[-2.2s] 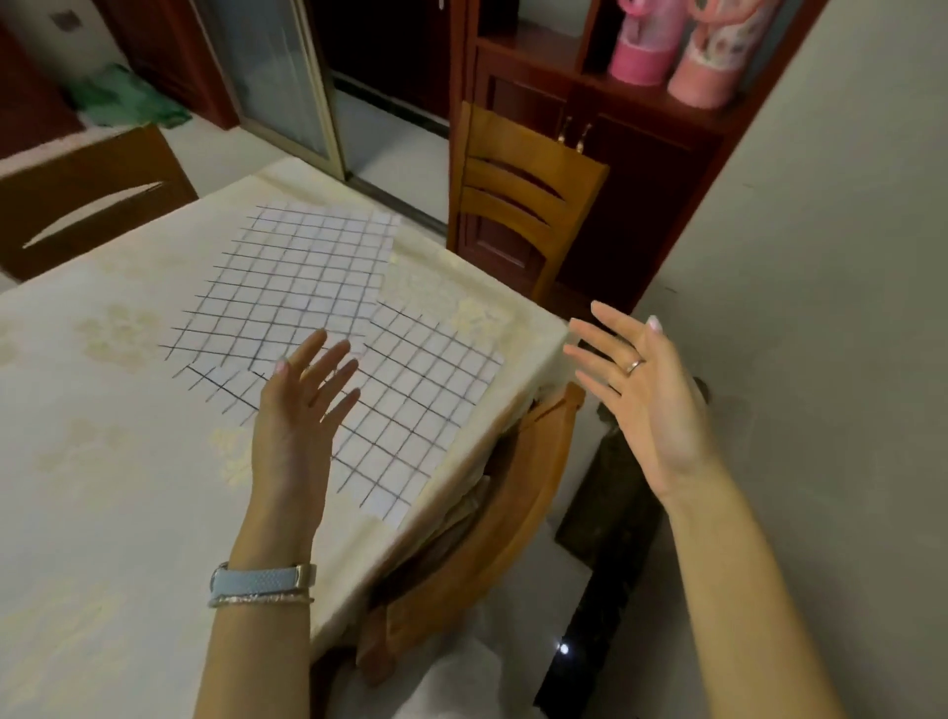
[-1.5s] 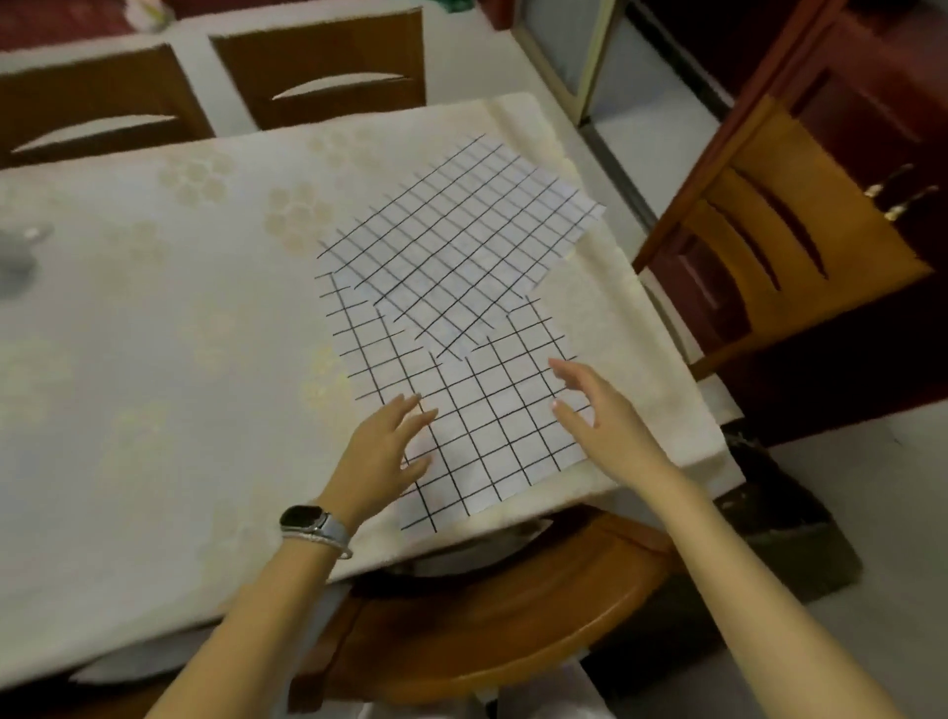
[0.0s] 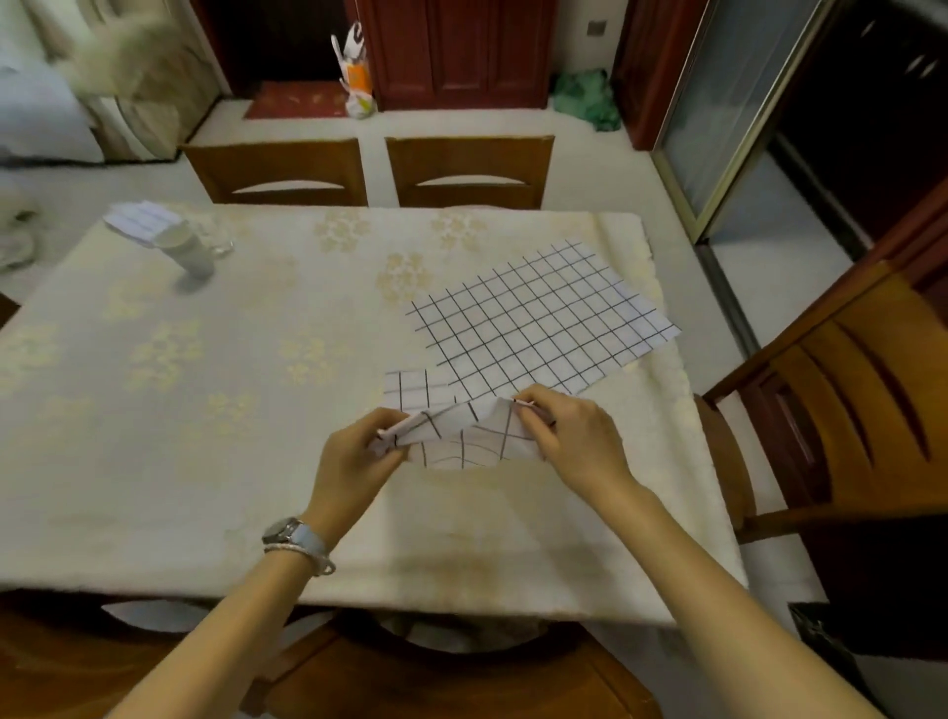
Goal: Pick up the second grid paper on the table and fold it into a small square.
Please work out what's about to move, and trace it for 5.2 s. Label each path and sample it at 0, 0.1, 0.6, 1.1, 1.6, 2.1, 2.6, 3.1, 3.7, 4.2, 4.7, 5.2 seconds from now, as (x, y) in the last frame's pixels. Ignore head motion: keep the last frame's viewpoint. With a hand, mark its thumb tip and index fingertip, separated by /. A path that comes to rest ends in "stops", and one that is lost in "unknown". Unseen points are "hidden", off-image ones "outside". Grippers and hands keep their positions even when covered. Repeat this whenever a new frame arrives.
white grid-patterned paper: (462, 427) (460, 400) (421, 268) (372, 220) (384, 336) (398, 402) (401, 415) (392, 419) (402, 460) (401, 480) (400, 466) (402, 469)
left hand: (406, 449)/(411, 429) (387, 400)/(392, 379) (292, 86)/(280, 61) (252, 169)/(243, 147) (315, 421)/(324, 412) (340, 511)/(340, 500) (314, 546)/(344, 493) (311, 527)/(329, 502) (306, 526)/(303, 546) (262, 497)/(276, 511) (279, 439)/(272, 465) (280, 440)/(278, 453)
right hand: (520, 407)/(516, 407) (522, 362)/(519, 367) (472, 57)/(475, 68) (418, 146)/(419, 155) (430, 394)/(424, 388) (452, 486)/(443, 481) (436, 490)/(440, 483) (486, 489)/(480, 484) (506, 472)/(512, 474) (495, 487)/(494, 480) (467, 419)/(488, 415) (465, 404)/(478, 416)

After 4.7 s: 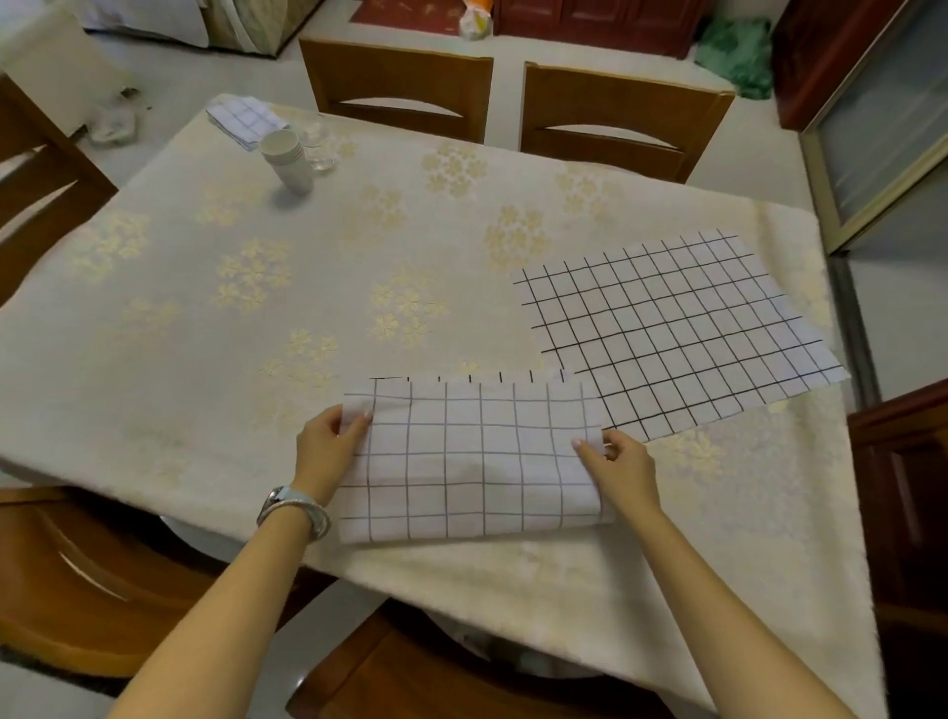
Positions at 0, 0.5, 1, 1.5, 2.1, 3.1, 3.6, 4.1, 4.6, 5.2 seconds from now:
white grid-patterned paper: (474, 457) (469, 448) (467, 444) (469, 442) (468, 447) (469, 448) (476, 446) (500, 450) (507, 478) (500, 478)
left hand: (367, 411)/(356, 440) (362, 407)/(357, 419) (363, 402)/(350, 418) (450, 468)/(451, 442) (441, 491)/(414, 439) (524, 542)/(522, 503) (540, 560)/(535, 493) (503, 546)/(560, 491) (500, 563)/(543, 536) (449, 511)/(445, 534)
right hand: (577, 438)/(596, 434) (571, 415)/(583, 433) (568, 411)/(582, 431) (524, 436)/(523, 412) (507, 477)/(519, 431) (596, 498)/(611, 480) (586, 519)/(594, 509) (632, 530)/(634, 509) (622, 525)/(610, 487) (598, 490)/(609, 503)

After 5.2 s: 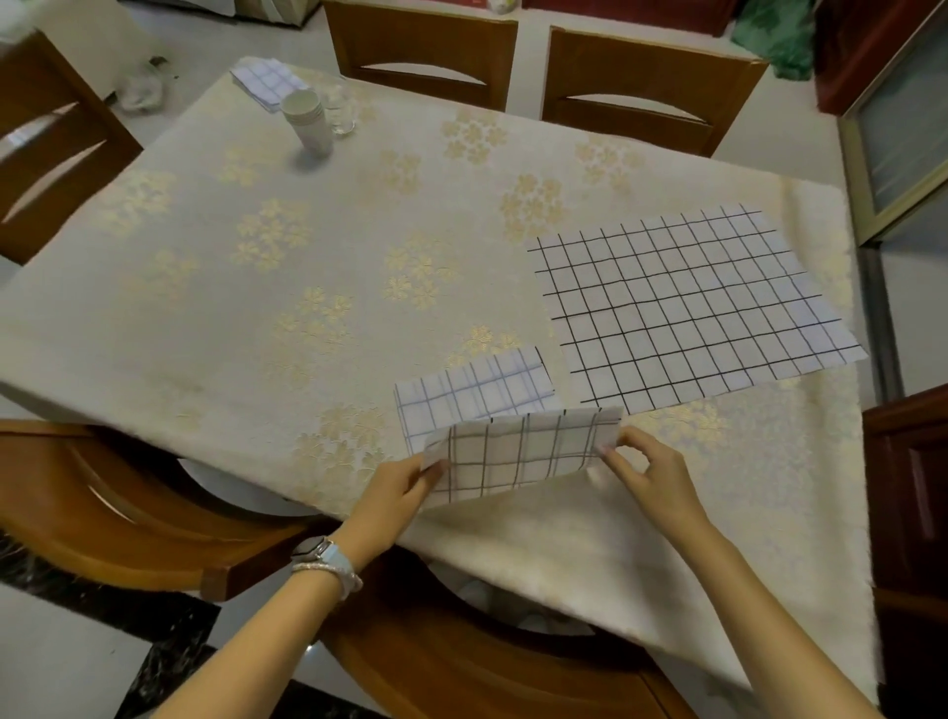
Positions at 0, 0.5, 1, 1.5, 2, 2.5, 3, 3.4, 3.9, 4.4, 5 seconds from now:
white grid-patterned paper: (501, 433) (481, 422) (475, 412) stops
left hand: (449, 459)/(445, 485) (410, 424)/(414, 447) (400, 411)/(400, 430) (468, 427)/(452, 394) (480, 442)/(450, 392) (475, 455)/(443, 395) (426, 430)/(411, 393) (420, 477)/(409, 469) (427, 479)/(417, 476) (422, 466)/(401, 461) (419, 462)/(415, 471)
right hand: (597, 451)/(608, 462) (544, 385)/(555, 394) (532, 372)/(547, 383) (532, 371)/(547, 381) (512, 383)/(510, 358) (485, 420)/(488, 378) (503, 410)/(507, 371) (486, 462)/(483, 417) (484, 463)/(482, 417) (482, 465)/(481, 416) (488, 459)/(482, 419)

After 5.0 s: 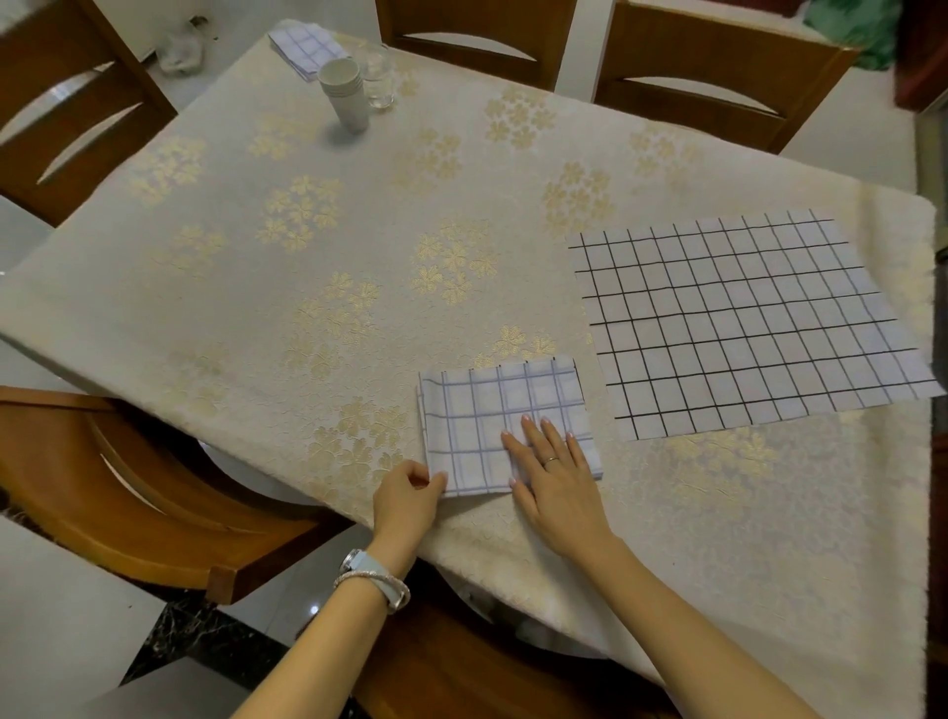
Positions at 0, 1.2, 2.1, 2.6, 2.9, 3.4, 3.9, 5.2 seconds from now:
white grid-patterned paper: (507, 424) (549, 421) (541, 420) (545, 423) (548, 421) (570, 432) (567, 493) (114, 459)
left hand: (441, 472)/(435, 480) (559, 454)/(544, 416) (569, 462)/(524, 394) (506, 417)/(492, 401) (523, 418)/(522, 420) (542, 422)/(540, 417) (509, 480)/(527, 471) (17, 461)/(60, 432)
right hand: (514, 475)/(510, 430) (584, 421)/(588, 421) (556, 422)/(570, 375) (579, 441)/(578, 407) (576, 449)/(575, 413) (597, 425)/(588, 419) (603, 492)/(593, 468) (170, 429)/(147, 405)

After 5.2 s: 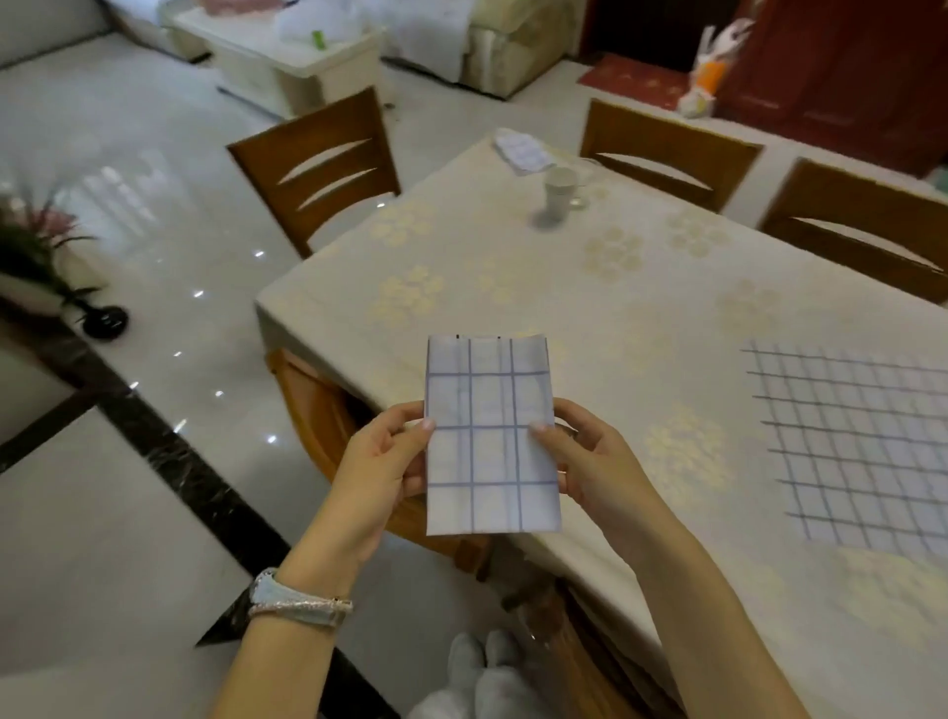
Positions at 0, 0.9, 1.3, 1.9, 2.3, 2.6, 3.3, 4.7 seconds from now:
white grid-patterned paper: (490, 433) (144, 349) (59, 272) (60, 148) (94, 86) (120, 46) outside outside
left hand: (430, 420)/(445, 407) (86, 358)/(102, 347) (3, 277)/(21, 269) (19, 143)/(34, 142) (66, 79)/(79, 78) (97, 34)/(111, 34) outside outside
right hand: (538, 420)/(526, 401) (176, 324)/(167, 323) (88, 253)/(83, 255) (82, 134)/(85, 139) (114, 77)/(116, 74) (140, 45)/(140, 39) outside outside

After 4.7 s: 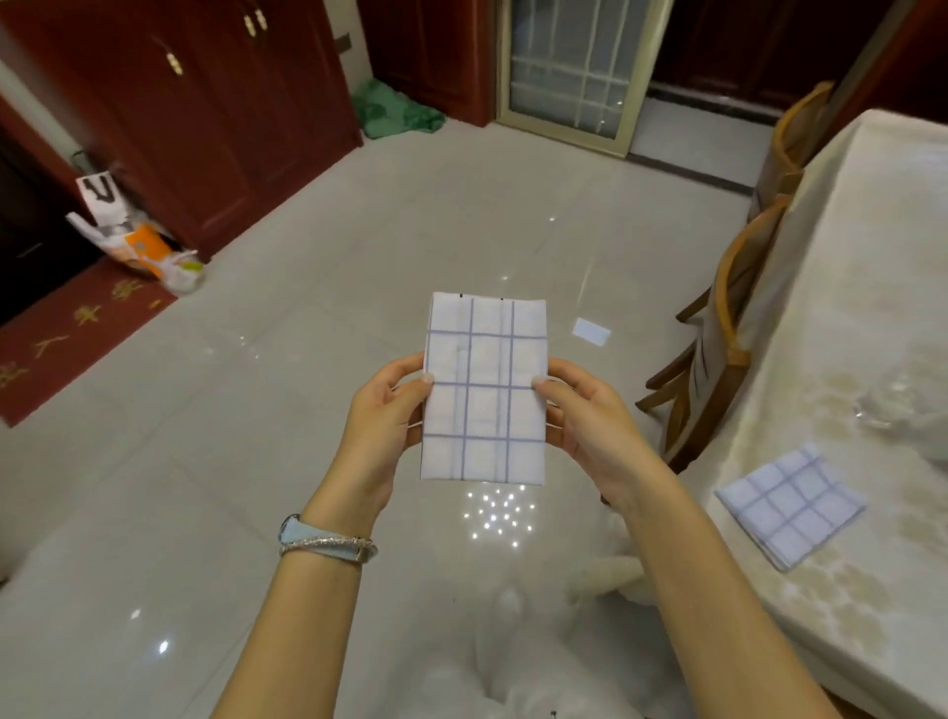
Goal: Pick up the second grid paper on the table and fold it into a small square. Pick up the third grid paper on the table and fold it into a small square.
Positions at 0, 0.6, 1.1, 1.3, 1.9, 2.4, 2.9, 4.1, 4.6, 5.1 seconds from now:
white grid-patterned paper: (486, 387) (722, 249) (839, 253) (874, 294) outside (920, 585) (912, 585) (880, 551) (880, 551) hidden
left hand: (431, 373)/(442, 355) (688, 223)/(699, 222) (817, 240)/(829, 249) (846, 282)/(860, 291) (883, 487)/(896, 494) (858, 538)/(872, 536) (847, 545)/(853, 537) (884, 168)/(909, 188) (640, 49)/(668, 51) outside/(651, 1)
right hand: (539, 380)/(518, 365) (757, 277)/(748, 265) (860, 305)/(861, 292) (895, 344)/(900, 331) outside (943, 625)/outside (943, 617)/outside outside (830, 86)/(809, 84) (775, 14)/(764, 7)

